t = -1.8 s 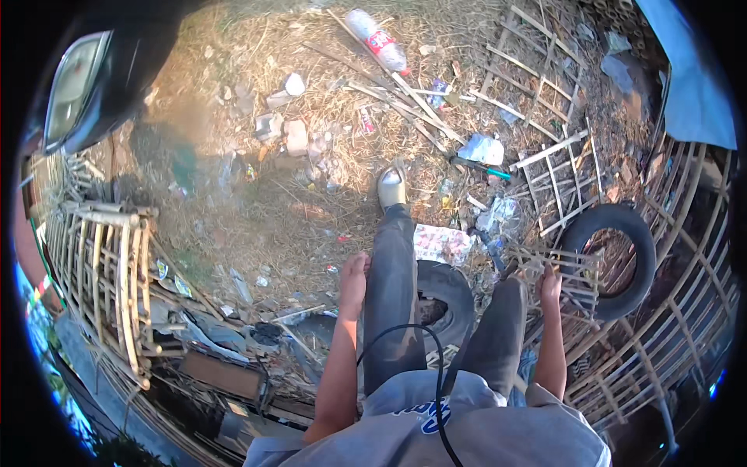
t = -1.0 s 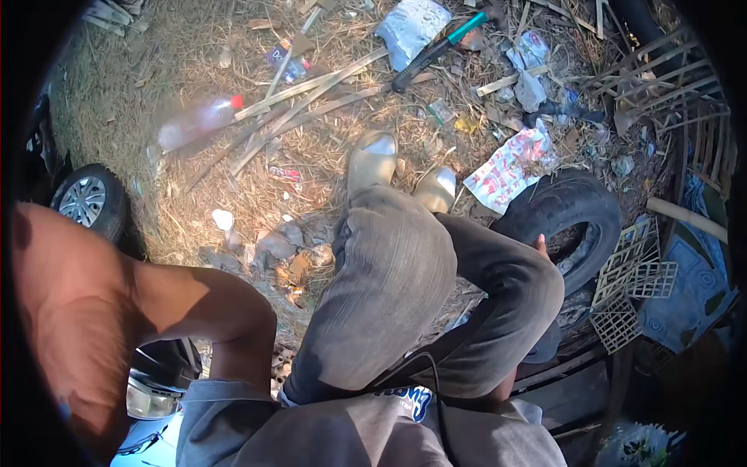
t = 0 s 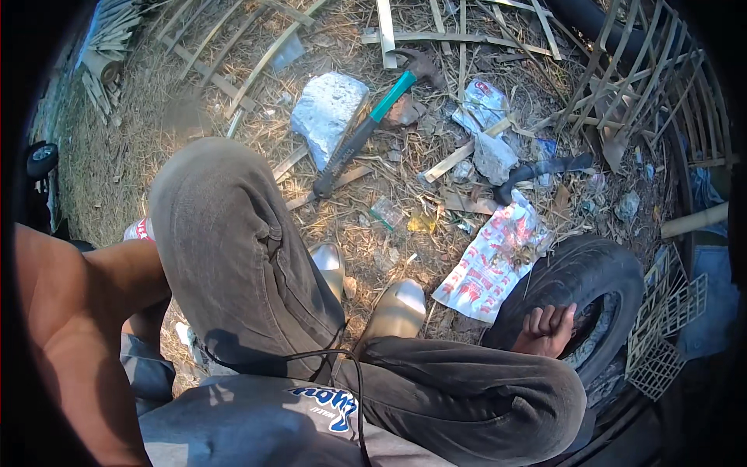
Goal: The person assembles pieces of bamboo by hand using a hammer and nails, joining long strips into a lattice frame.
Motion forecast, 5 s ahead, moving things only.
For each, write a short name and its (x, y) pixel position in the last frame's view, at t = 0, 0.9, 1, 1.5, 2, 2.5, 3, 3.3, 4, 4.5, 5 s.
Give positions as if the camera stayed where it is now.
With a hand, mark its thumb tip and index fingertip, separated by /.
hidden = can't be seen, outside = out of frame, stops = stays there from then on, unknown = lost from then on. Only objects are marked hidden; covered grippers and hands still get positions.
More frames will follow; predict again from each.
right hand: (575, 308)/(555, 331) (365, 120)/(353, 137) (386, 121)/(379, 138) (385, 135)/(374, 151) (382, 140)/(382, 162) (387, 129)/(386, 151) (385, 128)/(374, 146) (377, 127)/(361, 142) (375, 125)/(355, 133) (370, 127)/(357, 144) (367, 127)/(354, 144)

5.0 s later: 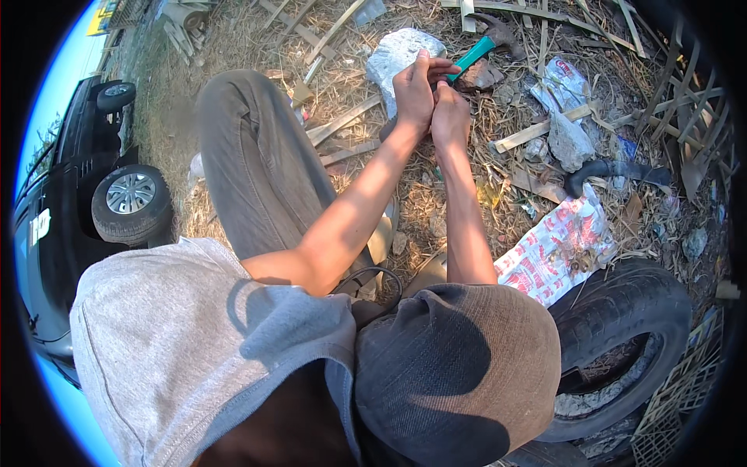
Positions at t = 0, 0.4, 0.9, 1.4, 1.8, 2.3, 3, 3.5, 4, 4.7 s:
left hand: (420, 51)/(447, 64) (421, 50)/(449, 64) (419, 49)/(447, 64) (420, 52)/(445, 65) (419, 52)/(445, 60) (404, 48)/(441, 59) (415, 51)/(447, 62) (135, 37)/outside unknown
right hand: (442, 83)/(427, 97) (444, 82)/(427, 97) (442, 83)/(428, 100) (440, 82)/(423, 94) (443, 79)/(430, 96) (457, 77)/(439, 91) (459, 79)/(443, 89) (475, 83)/(461, 96) (478, 90)/(465, 102) (475, 89)/(461, 103)

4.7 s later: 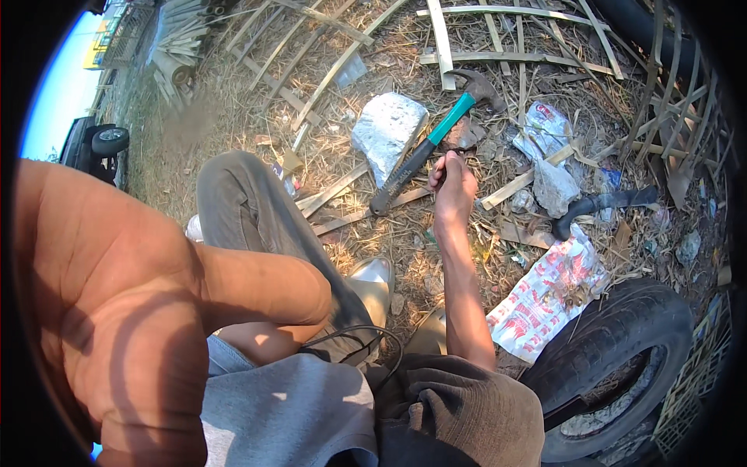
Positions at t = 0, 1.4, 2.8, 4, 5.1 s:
right hand: (452, 152)/(439, 168) (449, 168)/(436, 186) (568, 290)/(555, 299) (655, 255)/(652, 258) (732, 242)/(733, 241)

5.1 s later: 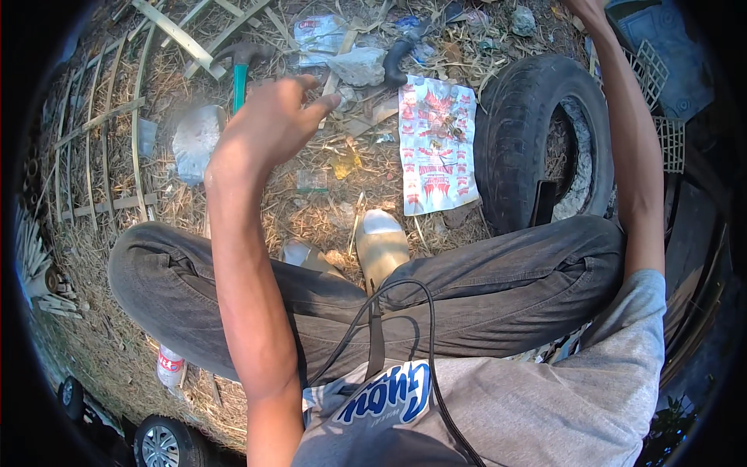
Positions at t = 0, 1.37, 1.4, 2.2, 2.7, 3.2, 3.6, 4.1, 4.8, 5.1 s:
short flat bamboo strip: (338, 64) (338, 64) (338, 64) (338, 64) (338, 64) (338, 64) (338, 64) (338, 64) (338, 64) (319, 93)
left hand: (334, 98)/(302, 84) (413, 167)/(406, 163) (413, 166)/(406, 164) (406, 173)/(394, 171) (397, 178)/(384, 173) (393, 176)/(378, 174) (375, 181)/(375, 174) (382, 197)/(388, 185) (347, 185)/(349, 180) (323, 175)/(309, 172)
right hand: outside (433, 127)/(431, 122) (432, 121)/(430, 115) (462, 133)/(465, 124) (463, 117)/(462, 108) (459, 134)/(462, 131) (460, 144)/(461, 136) (462, 142)/(461, 135) (385, 121)/(393, 112) (325, 106)/(321, 102)

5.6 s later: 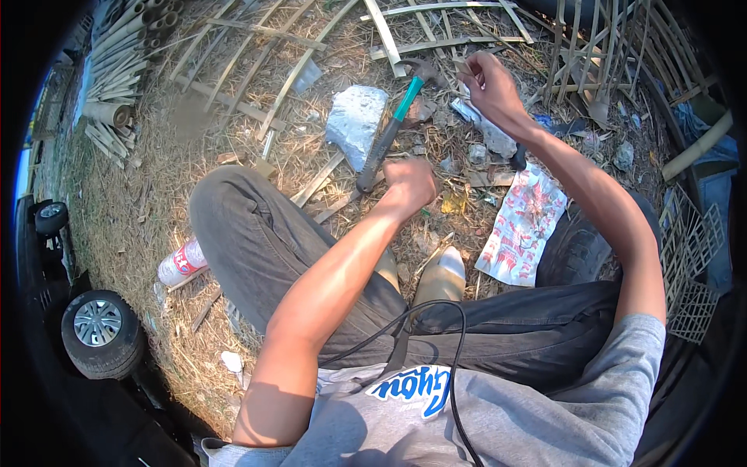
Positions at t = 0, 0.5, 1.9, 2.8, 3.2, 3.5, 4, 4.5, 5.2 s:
short flat bamboo strip: (469, 79) (401, 46) (375, 109) (369, 120) (389, 106) (408, 122) (426, 89) (415, 123) (410, 135)
long flat bamboo strip: (317, 180) (317, 180) (175, 231) (283, 173) (334, 181) (316, 178) (294, 130) (311, 127) (293, 147)
pale narrow bamboo strip: (293, 201) (293, 201) (164, 242) (277, 243) stops
left hand: (438, 185)/(418, 179) (416, 112)/(354, 83) (154, 124)/(154, 150) (283, 135)/(291, 131) (357, 127)/(357, 131) (349, 125)/(343, 122) (358, 122)/(374, 114) (346, 116)/(339, 99) (322, 119)/(318, 118)
right hand: (463, 75)/(469, 68) (431, 16)/(425, 18) (432, 95)/(432, 99) (403, 116)/(426, 127) (421, 111)/(424, 116) (427, 124)/(431, 126) (435, 103)/(434, 107) (426, 136)/(429, 136) (426, 147)/(432, 145)

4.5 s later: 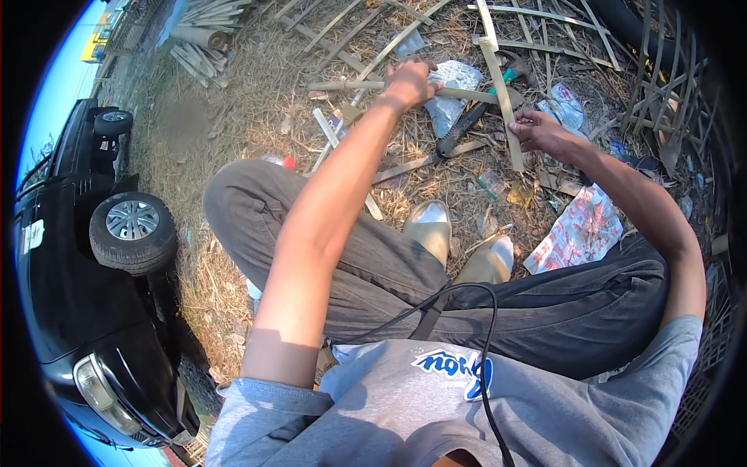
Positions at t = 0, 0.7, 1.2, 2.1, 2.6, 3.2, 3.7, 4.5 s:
short flat bamboo strip: (503, 103) (495, 113) (488, 128) (495, 133) (481, 131) (479, 131) (481, 130) (475, 126)
long flat bamboo strip: (403, 88) (384, 100) (385, 126) (383, 131) (373, 127) (364, 131) (364, 138) (348, 135)
left hand: (439, 86)/(435, 70) (416, 82)/(412, 80) (412, 108)/(407, 109) (464, 86)/(434, 73) (454, 80)/(420, 70) (449, 79)/(419, 67) (451, 83)/(421, 68) (433, 74)/(405, 63)
right hand: (508, 123)/(510, 125) (506, 134)/(511, 135) (501, 148)/(504, 148) (538, 161)/(540, 165) (583, 273)/(592, 271) (570, 264)/(573, 259) (571, 267)/(576, 262) (604, 253)/(604, 255)

